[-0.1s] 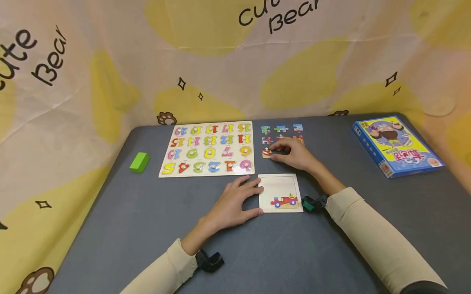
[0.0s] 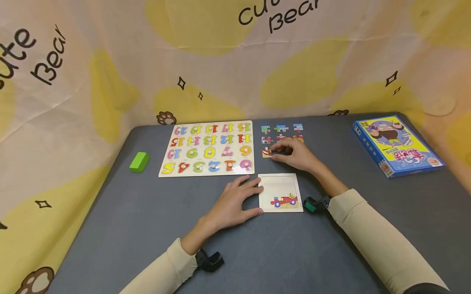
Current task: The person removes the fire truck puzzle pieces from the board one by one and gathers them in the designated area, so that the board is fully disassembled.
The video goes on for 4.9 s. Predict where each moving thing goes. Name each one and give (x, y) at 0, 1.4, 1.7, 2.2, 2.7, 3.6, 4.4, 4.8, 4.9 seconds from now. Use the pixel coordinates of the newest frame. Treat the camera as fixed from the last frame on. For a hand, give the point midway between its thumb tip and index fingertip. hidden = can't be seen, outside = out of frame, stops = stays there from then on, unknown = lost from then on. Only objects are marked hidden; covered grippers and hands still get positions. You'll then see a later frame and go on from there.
red fire truck middle puzzle piece with wheel: (278, 203) (279, 202) (279, 202) (279, 201) (279, 202) (279, 201) (285, 180) (288, 166) (288, 164)
right hand: (270, 154) (276, 202) (277, 200) (278, 201) (279, 202) (277, 202) (283, 180) (286, 167) (286, 165)

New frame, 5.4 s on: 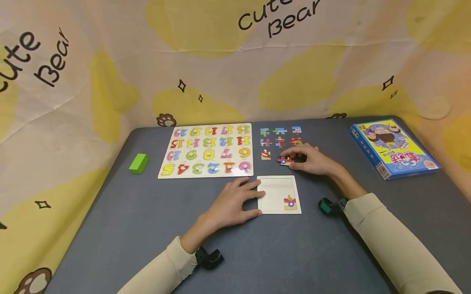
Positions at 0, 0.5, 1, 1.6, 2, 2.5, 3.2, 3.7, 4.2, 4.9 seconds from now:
right hand: (282, 161) (281, 158) (283, 156) (284, 155) (284, 153) (288, 166) (286, 188) (284, 199) (285, 203) (286, 203)

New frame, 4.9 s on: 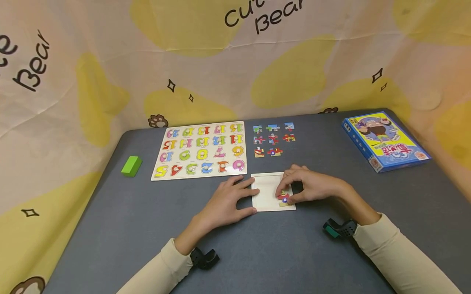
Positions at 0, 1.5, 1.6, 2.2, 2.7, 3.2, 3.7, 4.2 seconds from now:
red and yellow corner puzzle piece with wheel: (285, 199) (283, 199) (283, 199) (285, 188) (295, 168) (295, 157) (292, 153) (292, 152)
right hand: (280, 200) (279, 203) (279, 203) (280, 190) (291, 169) (291, 159) (288, 154) (288, 152)

